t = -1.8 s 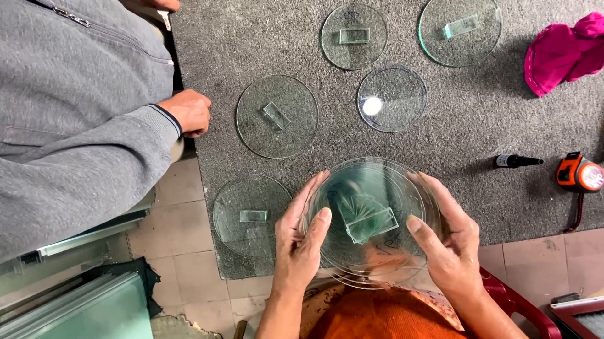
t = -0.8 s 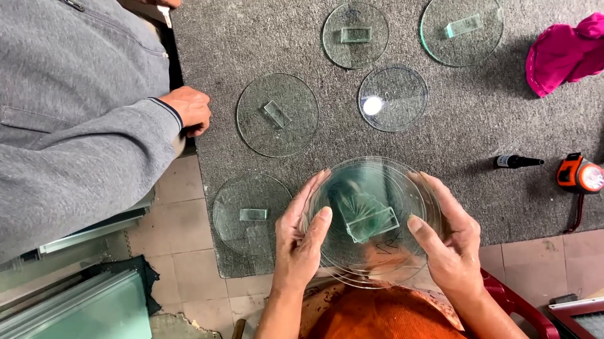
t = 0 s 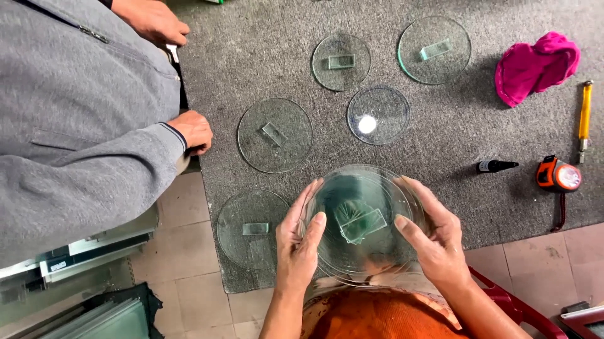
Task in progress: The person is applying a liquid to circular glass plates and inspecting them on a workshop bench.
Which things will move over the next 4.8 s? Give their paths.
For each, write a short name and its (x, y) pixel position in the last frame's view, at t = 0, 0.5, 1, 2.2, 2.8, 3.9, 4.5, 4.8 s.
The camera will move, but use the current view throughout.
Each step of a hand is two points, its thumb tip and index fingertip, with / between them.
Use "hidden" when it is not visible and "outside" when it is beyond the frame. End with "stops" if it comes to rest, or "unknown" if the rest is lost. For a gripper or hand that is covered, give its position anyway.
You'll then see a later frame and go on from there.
left hand: (322, 215)/(314, 182) (325, 215)/(314, 182) (325, 215)/(313, 181) (324, 217)/(311, 184) (317, 217)/(308, 182) (257, 235)/(289, 190) (254, 244)/(277, 208) (271, 284)/(281, 250)
right hand: (399, 219)/(402, 179) (398, 218)/(400, 180) (397, 218)/(398, 179) (406, 213)/(398, 179) (421, 210)/(409, 174) (465, 197)/(423, 176) (453, 195)/(431, 184) (441, 211)/(431, 195)

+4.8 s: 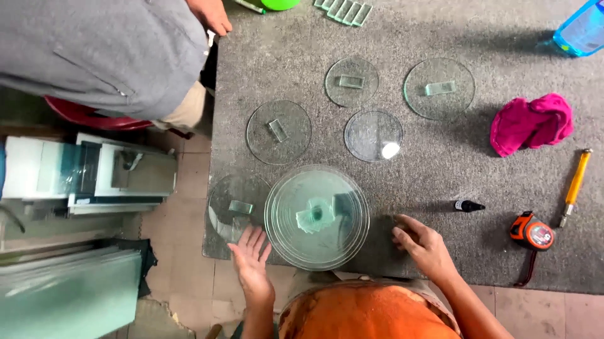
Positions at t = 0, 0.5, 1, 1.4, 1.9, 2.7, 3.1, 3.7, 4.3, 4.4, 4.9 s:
left hand: (227, 248)/(250, 227) (254, 286)/(247, 262) (253, 221)/(244, 196) (271, 213)/(260, 188) (270, 212)/(264, 188) (267, 211)/(264, 190) (227, 211)/(264, 183) (274, 203)/(268, 180) stops
right hand: (397, 231)/(397, 216) (399, 232)/(397, 204) (382, 203)/(373, 172) (367, 207)/(365, 180) (354, 213)/(360, 180) (359, 211)/(361, 181) (360, 212)/(359, 182) (360, 211)/(359, 183) (358, 207)/(355, 181) (358, 208)/(354, 182) (359, 212)/(359, 184)

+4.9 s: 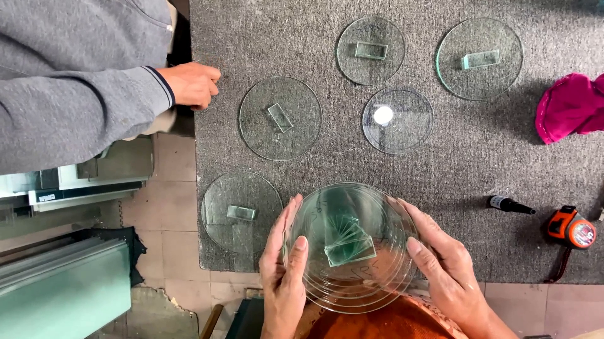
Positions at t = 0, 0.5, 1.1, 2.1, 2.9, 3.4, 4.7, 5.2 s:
stack of round glass plates: (350, 247) (350, 247) (348, 250) (346, 250) (350, 250) (345, 260) (346, 269) (351, 299)
left hand: (301, 241)/(290, 203) (301, 244)/(288, 204) (304, 245)/(290, 206) (304, 244)/(291, 203) (285, 245)/(287, 204) (293, 249)/(288, 206) (299, 252)/(287, 203) (258, 205)/(249, 192)
right hand: (411, 242)/(404, 201) (412, 244)/(407, 201) (411, 244)/(407, 202) (411, 246)/(407, 199) (422, 244)/(409, 198) (417, 250)/(408, 202) (415, 252)/(408, 199) (385, 183)/(366, 142)

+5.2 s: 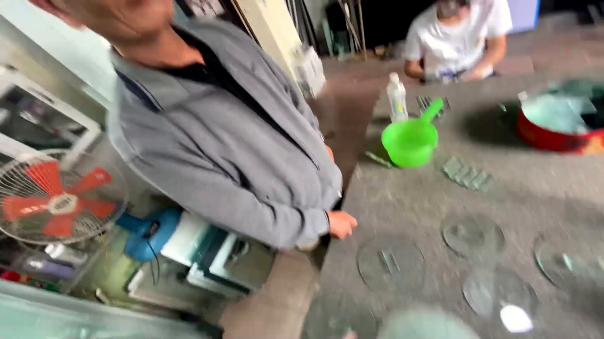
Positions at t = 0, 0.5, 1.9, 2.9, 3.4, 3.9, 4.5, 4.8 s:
stack of round glass plates: (425, 326) (425, 326) (416, 335) outside outside stops
left hand: (347, 325)/(343, 311) (336, 336)/(347, 319) (385, 301)/(405, 293) (390, 313)/(405, 297) stops
right hand: (453, 301)/(443, 273) outside outside outside outside outside outside outside

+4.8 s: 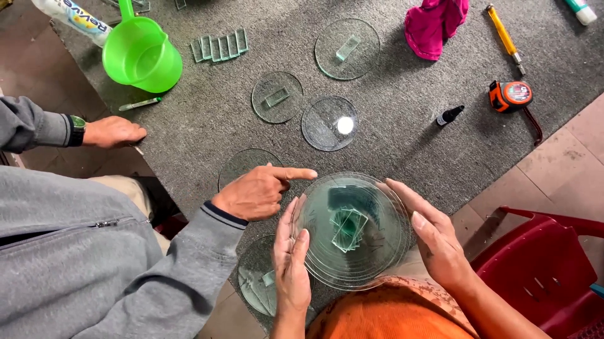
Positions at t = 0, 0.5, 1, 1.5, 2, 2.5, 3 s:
left hand: (303, 232)/(294, 201) (304, 232)/(293, 202) (299, 233)/(291, 204) (290, 240)/(286, 214) (208, 254)/(206, 256) (285, 292)/(289, 243) outside/(277, 266)
right hand: (413, 214)/(387, 180) (412, 215)/(387, 182) (424, 210)/(394, 179) (425, 178)/(412, 161) (409, 172)/(402, 157) (402, 159)/(379, 154) (391, 146)/(361, 142)

